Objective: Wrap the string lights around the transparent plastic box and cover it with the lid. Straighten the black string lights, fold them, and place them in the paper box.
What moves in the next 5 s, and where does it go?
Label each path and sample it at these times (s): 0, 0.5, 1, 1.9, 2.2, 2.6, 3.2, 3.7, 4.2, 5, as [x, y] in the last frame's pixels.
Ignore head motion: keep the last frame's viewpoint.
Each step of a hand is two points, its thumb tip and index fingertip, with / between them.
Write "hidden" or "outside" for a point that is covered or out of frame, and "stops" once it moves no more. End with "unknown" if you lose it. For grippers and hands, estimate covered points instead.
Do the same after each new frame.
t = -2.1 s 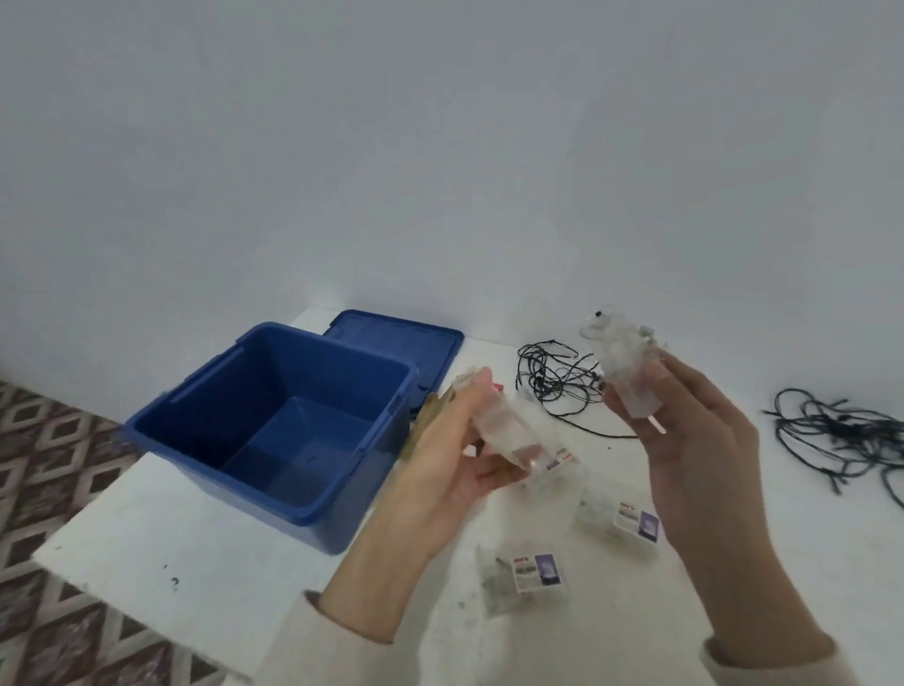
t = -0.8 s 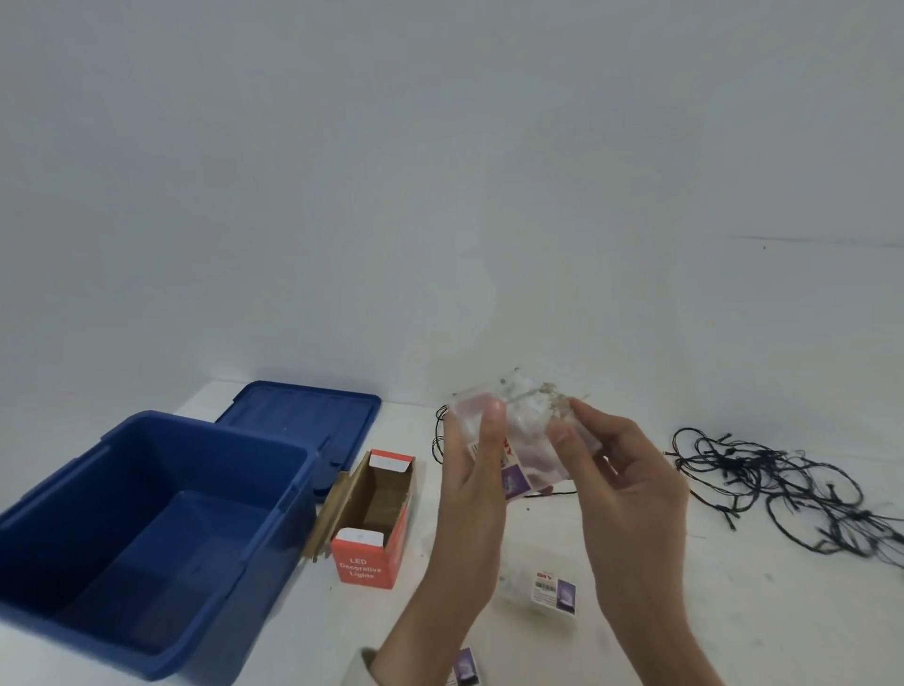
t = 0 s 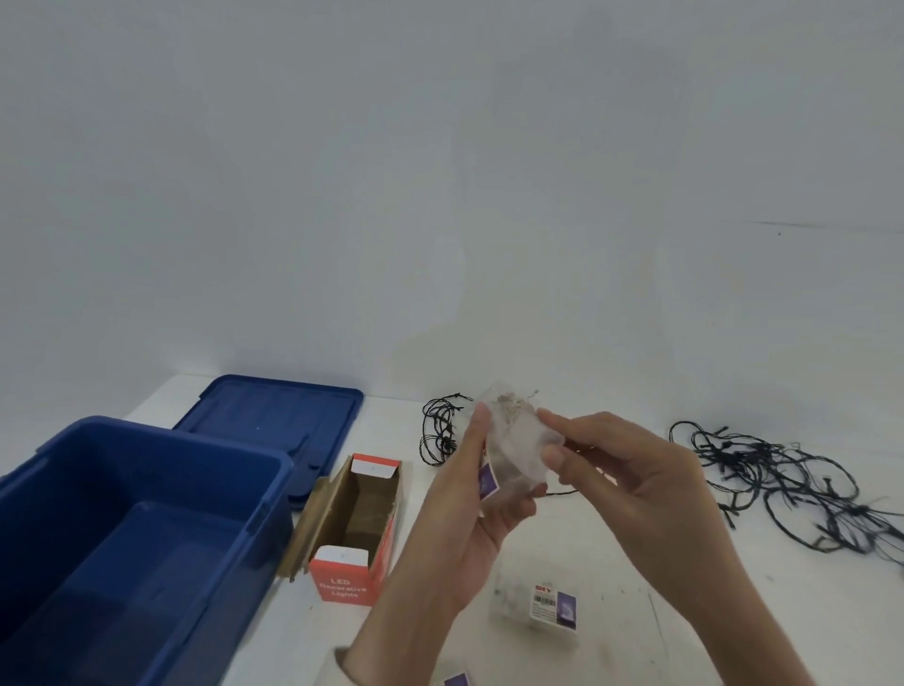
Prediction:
transparent plastic box with purple label: [501, 450] [507, 435] [510, 442] [508, 441] [497, 436] [504, 428] [542, 481] [465, 566] [346, 667] hidden
clear string lights bundle: [521, 433] [519, 430] [513, 429] [499, 423] [488, 419] [493, 407] [513, 475] [434, 564] hidden hidden
left hand: [502, 412]/[544, 422] [513, 397]/[546, 405] [521, 394]/[542, 399] [515, 397]/[520, 390] [501, 394]/[501, 378] [494, 394]/[475, 376] [556, 519]/[555, 412] [483, 610]/[458, 488] outside/[350, 596] [418, 564]/[405, 527]
right hand: [544, 455]/[531, 418] [563, 466]/[535, 467] [543, 458]/[505, 440] [573, 460]/[559, 415] [551, 473]/[511, 417] [506, 482]/[534, 350] [564, 534]/[557, 392] [498, 601]/[463, 468] outside/[306, 604] [462, 503]/[439, 488]

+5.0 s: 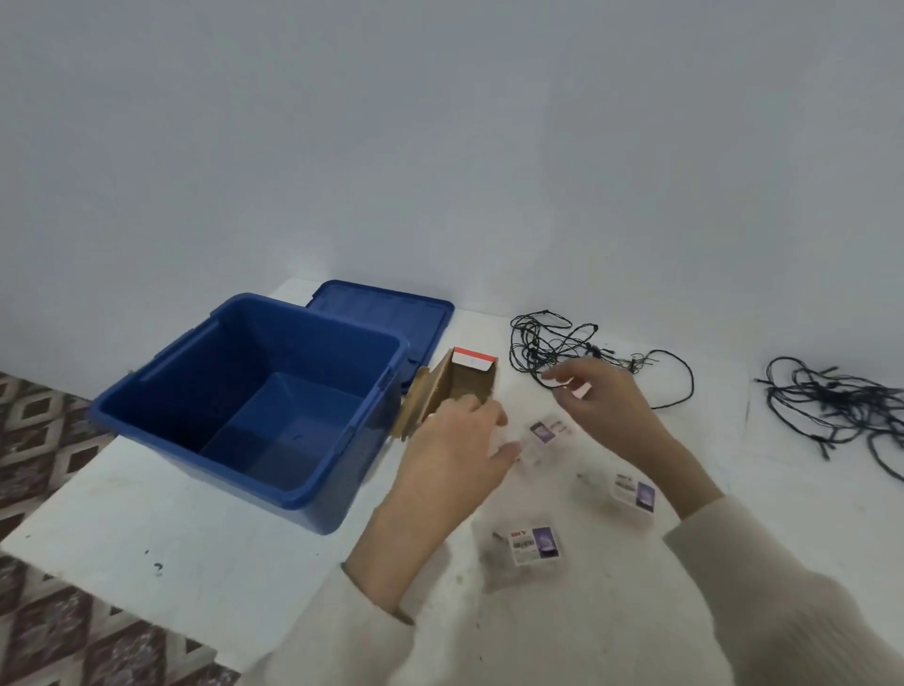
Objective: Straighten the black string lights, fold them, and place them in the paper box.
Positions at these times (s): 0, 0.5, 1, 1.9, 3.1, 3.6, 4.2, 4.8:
black string lights: [562, 347] [584, 348] [870, 308] outside outside outside outside outside
left hand: [527, 424]/[513, 397] [577, 328]/[575, 318] outside outside outside outside outside unknown
right hand: [560, 391]/[538, 376] [593, 329]/[585, 332] outside unknown

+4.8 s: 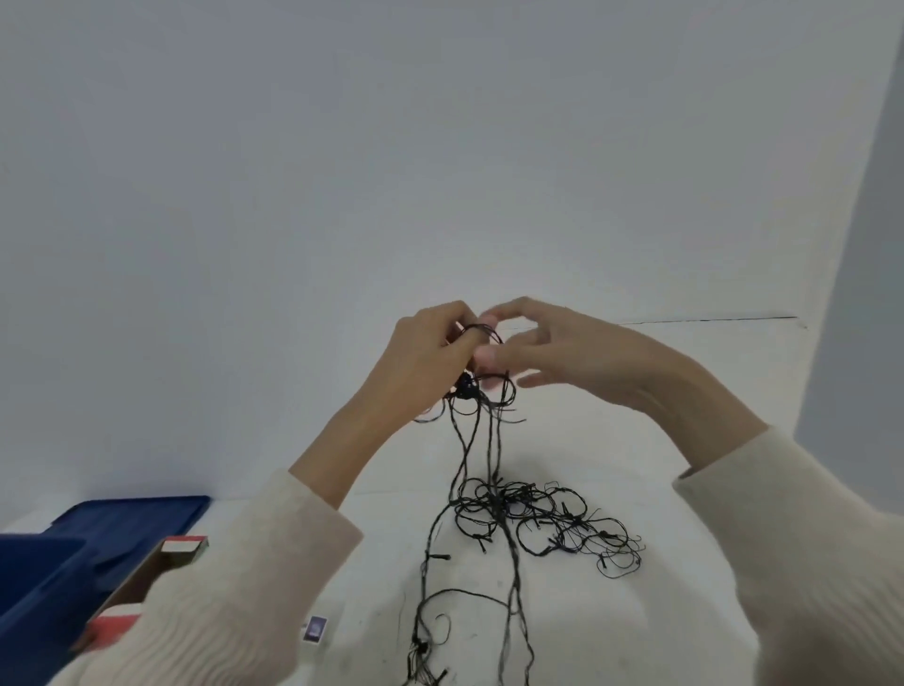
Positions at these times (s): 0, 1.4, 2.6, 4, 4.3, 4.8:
black string lights: [472, 410] [459, 587] [483, 611] [498, 558] [472, 520] [527, 409]
left hand: [490, 318]/[487, 343] [410, 432]/[395, 456] [513, 356]/[524, 384] [538, 299]/[535, 317] [486, 347]/[494, 371] [503, 408]/[497, 431]
right hand: [472, 354]/[470, 337] [738, 275]/[710, 283] [605, 337]/[603, 325] [561, 305]/[551, 322] [610, 335]/[604, 340] [636, 240]/[635, 271]

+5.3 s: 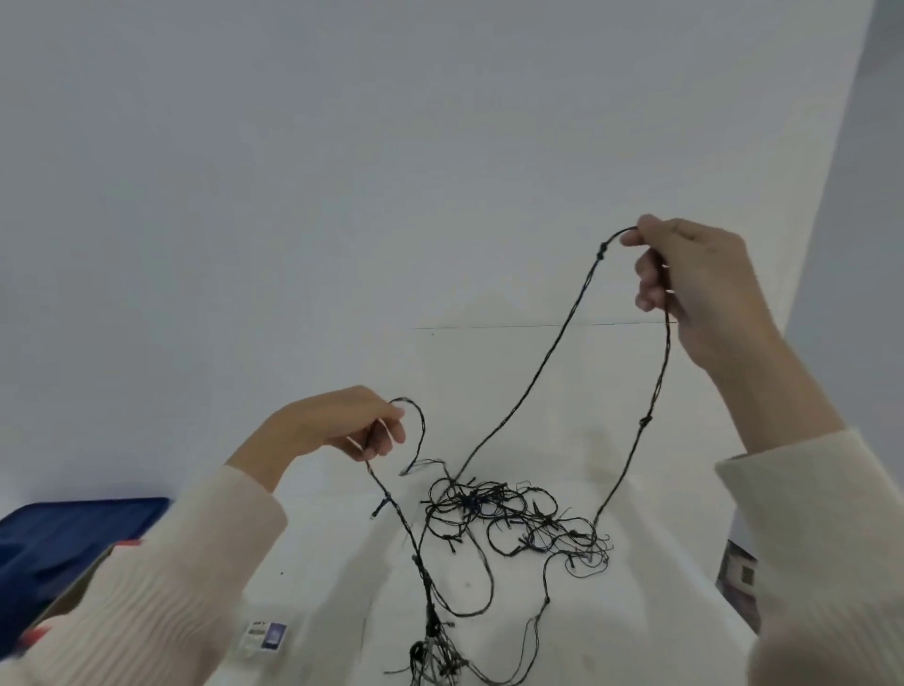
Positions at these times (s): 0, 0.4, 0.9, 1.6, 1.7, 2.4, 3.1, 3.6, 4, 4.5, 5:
black string lights: [445, 566] [412, 540] [398, 495] [325, 513] [346, 500] [426, 383] [439, 633] [417, 619] [417, 594] [415, 545] [475, 398]
left hand: [404, 411]/[400, 443] [507, 326]/[487, 355] [341, 378]/[337, 389] [361, 354]/[353, 372] [421, 342]/[408, 362] [351, 438]/[343, 453] [449, 422]/[438, 438] [348, 522]/[354, 512] [358, 530]/[341, 542] [418, 430]/[420, 426] [476, 445]/[482, 450]
right hand: [639, 217]/[620, 245] [474, 385]/[458, 305] [663, 315]/[640, 313] [598, 409]/[592, 407] [555, 454]/[524, 414] [655, 227]/[675, 245] [443, 429]/[440, 434] [444, 480]/[433, 505] [435, 490]/[423, 490] [421, 434]/[408, 427] [562, 212]/[552, 216]

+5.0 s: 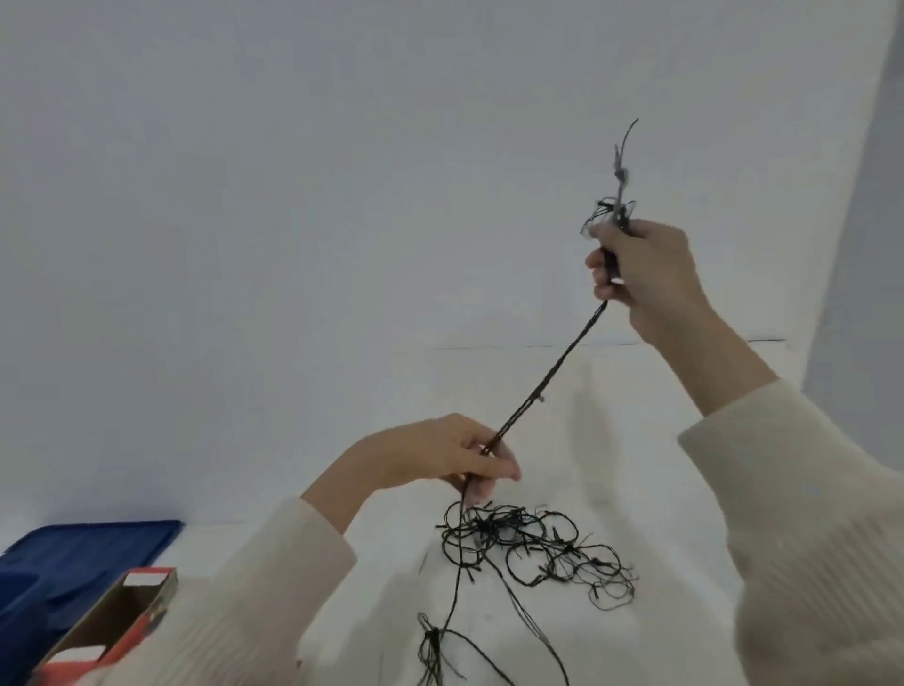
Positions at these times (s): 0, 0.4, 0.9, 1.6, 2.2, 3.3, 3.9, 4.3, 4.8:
black string lights: [508, 424] [504, 329] [535, 298] [502, 301] [486, 360] [443, 396] [456, 395] [447, 399] [397, 408]
left hand: [510, 474]/[516, 479] [563, 281]/[557, 314] [422, 311]/[421, 331] [488, 215]/[494, 243] [533, 347]/[540, 359] [458, 275]/[454, 292] [431, 238]/[437, 253] [407, 247]/[416, 259] [418, 268]/[422, 283]
right hand: [597, 232]/[588, 237] [608, 351]/[600, 351] [664, 293]/[665, 320] [560, 224]/[539, 235] [564, 157]/[565, 122] [401, 361]/[398, 347] [418, 393]/[426, 421] [435, 441]/[444, 461] [356, 404]/[363, 376]

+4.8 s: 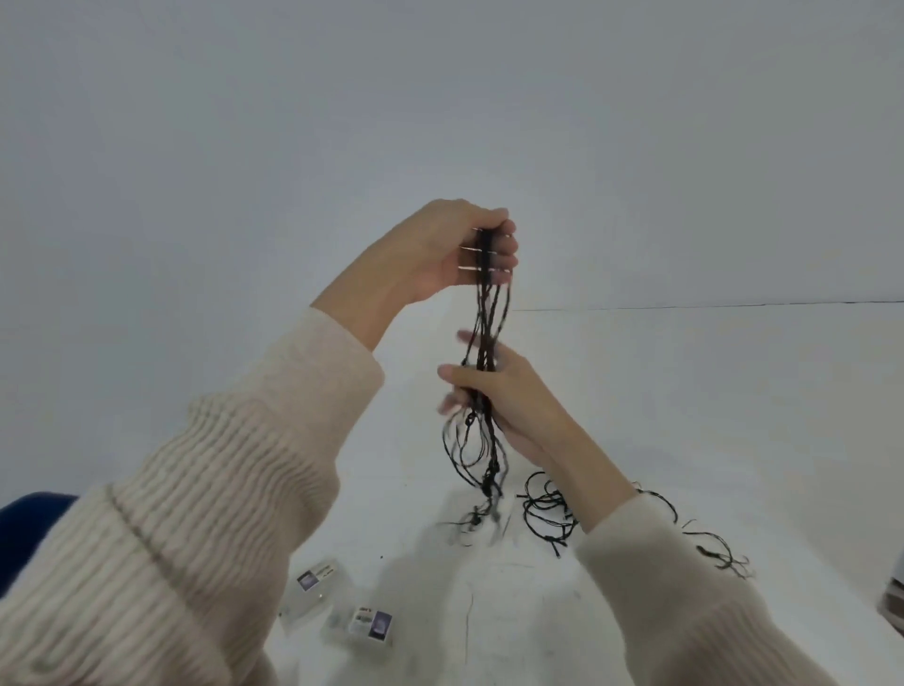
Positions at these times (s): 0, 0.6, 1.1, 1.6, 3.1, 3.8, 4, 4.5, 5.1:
black string lights: [483, 375] [339, 441] [266, 484] [236, 462] [414, 503] [383, 522] [377, 515] [395, 512] [383, 508]
red paper LED lights box: [251, 572] [251, 572] [251, 572] [251, 572] [420, 536] [408, 546] [413, 548] [417, 544] [412, 541]
left hand: [508, 217]/[514, 234] [353, 370]/[346, 332] [318, 451]/[322, 452] [240, 415]/[243, 432] [407, 506]/[423, 502] [384, 489]/[392, 480] [360, 524]/[370, 510] [384, 504]/[377, 519] [381, 481]/[410, 494]
right hand: [438, 370]/[444, 340] [360, 385]/[363, 395] [301, 417]/[292, 436] [242, 457]/[228, 465] [408, 539]/[403, 533] [403, 507]/[408, 506] [404, 509]/[408, 509] [404, 517]/[404, 525] [406, 510]/[419, 490]

